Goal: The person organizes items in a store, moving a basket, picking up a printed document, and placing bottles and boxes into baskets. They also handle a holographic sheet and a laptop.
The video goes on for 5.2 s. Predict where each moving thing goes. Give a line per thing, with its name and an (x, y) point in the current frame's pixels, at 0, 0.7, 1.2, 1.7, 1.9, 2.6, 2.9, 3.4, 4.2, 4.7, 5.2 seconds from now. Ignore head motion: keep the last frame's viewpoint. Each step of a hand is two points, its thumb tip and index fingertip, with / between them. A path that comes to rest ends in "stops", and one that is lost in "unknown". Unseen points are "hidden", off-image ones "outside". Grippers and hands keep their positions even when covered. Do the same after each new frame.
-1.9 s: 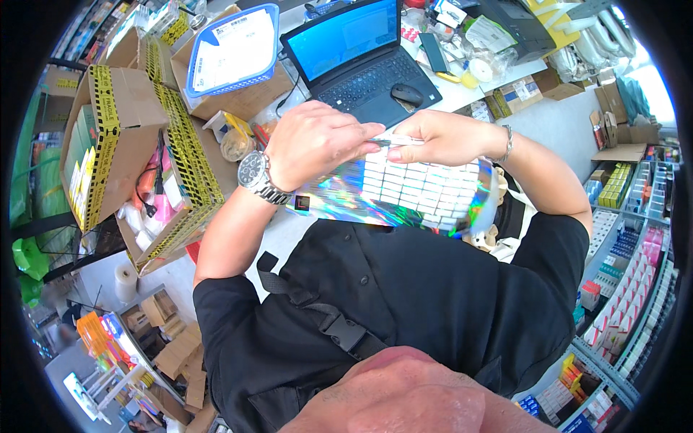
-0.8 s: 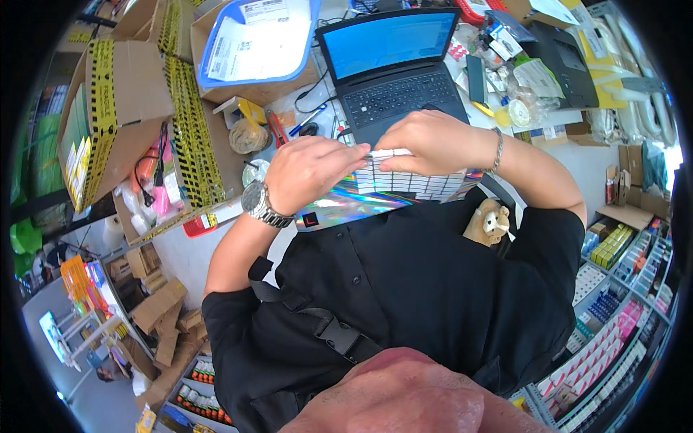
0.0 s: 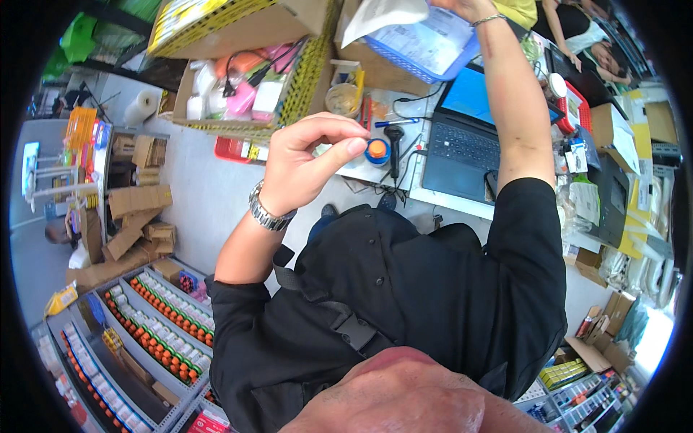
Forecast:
small holographic sticker: (367, 140) (346, 185) (409, 223) (382, 217) (333, 218) (312, 200) hidden hidden hidden hidden hidden
blue mouthwash bottle with orange cap: (377, 150) (377, 150) (383, 154) (350, 171) (312, 183) (268, 202) (302, 196) (348, 221) (232, 186) (126, 179) (109, 131)
slim yellow and white boxes: hidden hidden hidden hidden hidden hidden hidden outside (105, 123) (104, 207) (92, 169)
left hand: (359, 145)/(359, 133) (338, 187)/(354, 160) (380, 157)/(393, 138) (326, 123)/(334, 89) (281, 117)/(303, 81) (228, 145)/(254, 109) (226, 107)/(222, 67) (185, 1)/outside (111, 136)/(112, 124) (102, 204)/(108, 202) (90, 165)/(94, 162)
right hand: outside (350, 191)/(357, 181) (414, 228)/(414, 224) (390, 221)/(387, 217) (341, 221)/(341, 217) (310, 209)/(316, 185) (288, 234)/(298, 188) (333, 241)/(346, 211) (233, 213)/(234, 182) (129, 187)/(132, 181) (109, 130)/(114, 131)

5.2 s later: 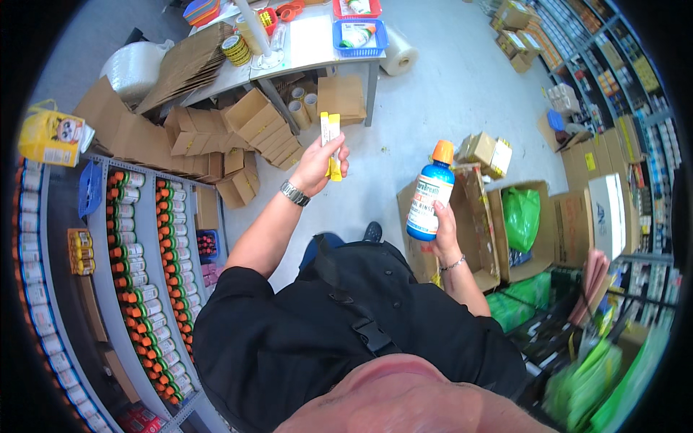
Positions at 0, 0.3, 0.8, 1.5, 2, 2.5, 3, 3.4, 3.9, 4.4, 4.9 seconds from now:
blue mouthwash bottle with orange cap: (432, 195) (428, 81) (395, 6) (367, 16) (361, 16) (379, 11) outside outside outside outside outside
slim yellow and white boxes: (330, 144) (338, 74) (341, 15) hidden hidden hidden outside outside outside outside outside
green mouthwash bottle with orange cap: (357, 4) (357, 4) (357, 4) (351, 17) (346, 16) (364, 7) outside outside outside outside outside
green mouthwash bottle with orange cap: (357, 36) (357, 36) (357, 36) (357, 36) (357, 36) (364, 50) hidden hidden hidden hidden hidden
red plastic basket: (356, 9) (356, 9) (356, 9) (356, 9) (359, 11) (376, 9) outside outside outside outside outside
blue plastic basket: (360, 38) (360, 38) (360, 38) (360, 38) (360, 38) (365, 51) hidden hidden hidden hidden hidden
left hand: (340, 137)/(346, 137) (344, 63)/(349, 71) (349, 13)/(343, 15) (358, 22)/(335, 22) (346, 23)/(329, 20) (343, 57)/(336, 58) (419, 4)/(418, 8) outside outside outside outside
right hand: (438, 202)/(428, 190) (434, 85)/(422, 85) (391, 9)/(396, 11) (363, 17)/(371, 17) (375, 18)/(376, 13) (396, 22)/(390, 23) outside outside outside outside outside

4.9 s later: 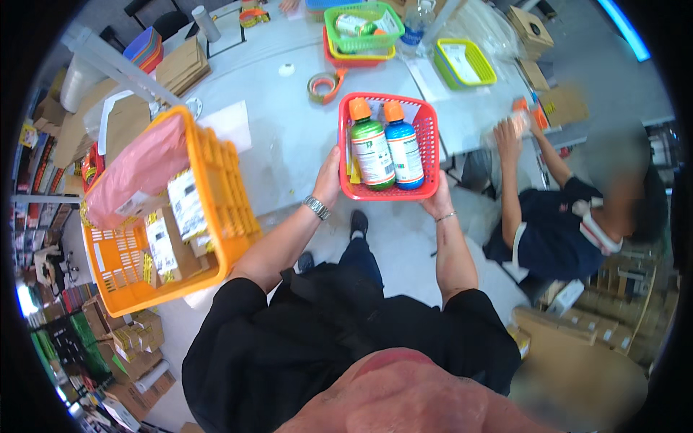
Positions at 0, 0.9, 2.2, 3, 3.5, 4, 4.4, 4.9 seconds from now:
blue mouthwash bottle with orange cap: (403, 149) (397, 86) (397, 86) hidden hidden hidden hidden hidden
green mouthwash bottle with orange cap: (370, 148) (379, 90) (379, 90) hidden hidden hidden hidden hidden
red plastic basket: (389, 147) (385, 83) stops
small parcel with yellow tape: (171, 245) (171, 245) (148, 253) (122, 268) hidden hidden hidden hidden
left hand: (332, 148)/(347, 144) (352, 125)/(337, 125) (214, 369)/(209, 361) (164, 352)/(165, 344) (150, 389)/(156, 384) (139, 382)/(145, 378) (138, 357)/(143, 351) (137, 356)/(141, 351)
right hand: (436, 167)/(413, 165) (427, 103)/(420, 106) (151, 255)/(126, 253) (112, 296)/(103, 293) (127, 341)/(122, 331) (127, 322)/(138, 319) (132, 326)/(143, 328) (133, 333)/(140, 338)

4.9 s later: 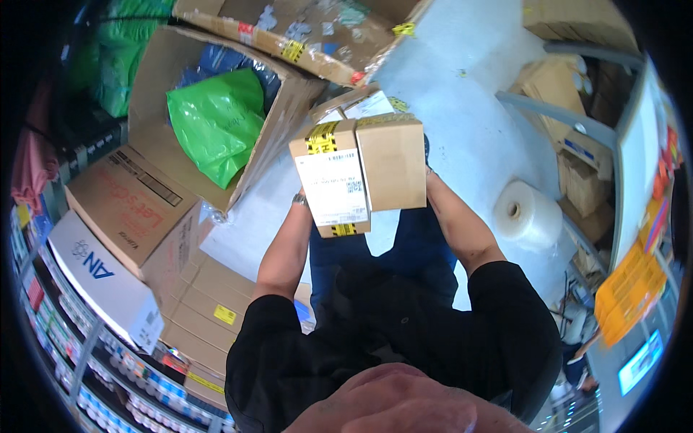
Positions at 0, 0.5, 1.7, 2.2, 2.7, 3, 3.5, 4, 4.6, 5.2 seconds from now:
stack of taped cardboard parcels: (360, 171) (443, 320) (634, 360) (639, 321) (635, 326) (634, 332) stops
pair of white-labelled parcels: (355, 105) (355, 105) (355, 105) (355, 105) (355, 105) (355, 105) (355, 105) (355, 105) (347, 128) (387, 268)
large cardboard box with yellow tape: (359, 132) (359, 132) (359, 132) (359, 132) (359, 132) (359, 132) (359, 132) (359, 132) (339, 102) (373, 191)
left hand: (309, 151)/(333, 150) (385, 242)/(403, 241) unknown
right hand: (410, 135)/(385, 140) (519, 343)/(495, 289) (630, 384)/(638, 368) (635, 328)/(634, 314) (627, 329)/(631, 310) (630, 331)/(640, 324) (594, 330)/(607, 316) (497, 189)/(495, 178) (378, 94)/(366, 103) (466, 233)/(437, 225)

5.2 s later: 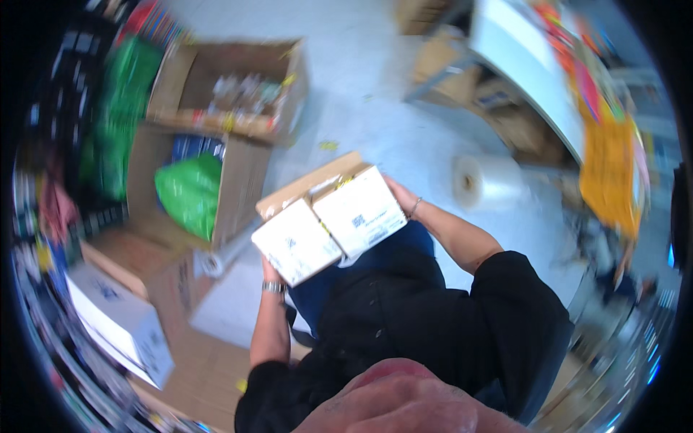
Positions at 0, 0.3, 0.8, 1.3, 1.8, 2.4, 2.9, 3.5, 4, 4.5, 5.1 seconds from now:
pair of white-labelled parcels: (329, 225) (403, 284) (544, 314) (661, 241) (659, 172) hidden (658, 130) (646, 135) (644, 142) stops
large cardboard box with yellow tape: (309, 186) (406, 216) (558, 272) (639, 251) (641, 192) (648, 183) stops
left hand: (266, 241)/(283, 235) (315, 254)/(339, 250) (543, 272)/(533, 271) (667, 208)/(662, 198) unknown
right hand: (378, 173)/(360, 184) (482, 274)/(461, 262) (560, 329)/(556, 314) (665, 271)/(665, 257) (671, 195)/(661, 181) unknown

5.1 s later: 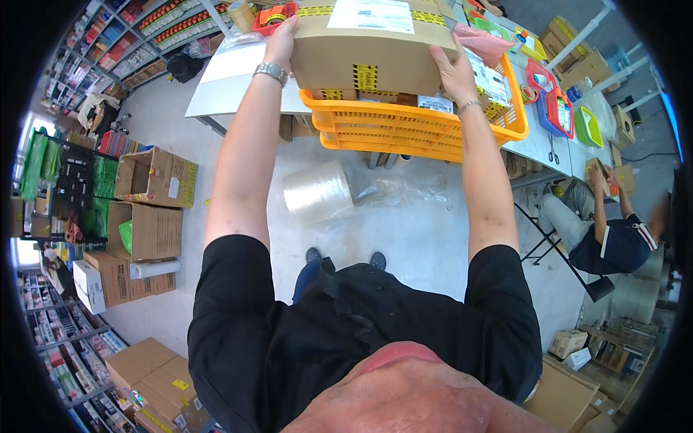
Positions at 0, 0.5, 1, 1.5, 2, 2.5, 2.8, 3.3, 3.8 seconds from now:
large cardboard box with yellow tape: (370, 43) (382, 55) (382, 55) hidden hidden hidden hidden hidden hidden
left hand: (291, 16)/(299, 18) (147, 152)/(157, 139) (170, 167)/(173, 149) (140, 98)/(143, 90) (144, 65)/(146, 64) (137, 51)/(140, 52) (127, 54)/(130, 54) (107, 84)/(107, 87) (91, 145)/(91, 147)
right hand: (431, 48)/(451, 33) (473, 118)/(497, 135) (272, 155)/(286, 157) (164, 79)/(166, 84) (177, 57)/(180, 62) (159, 57)/(163, 60) (147, 59)/(151, 62) (120, 80)/(123, 80) (90, 118)/(89, 120)

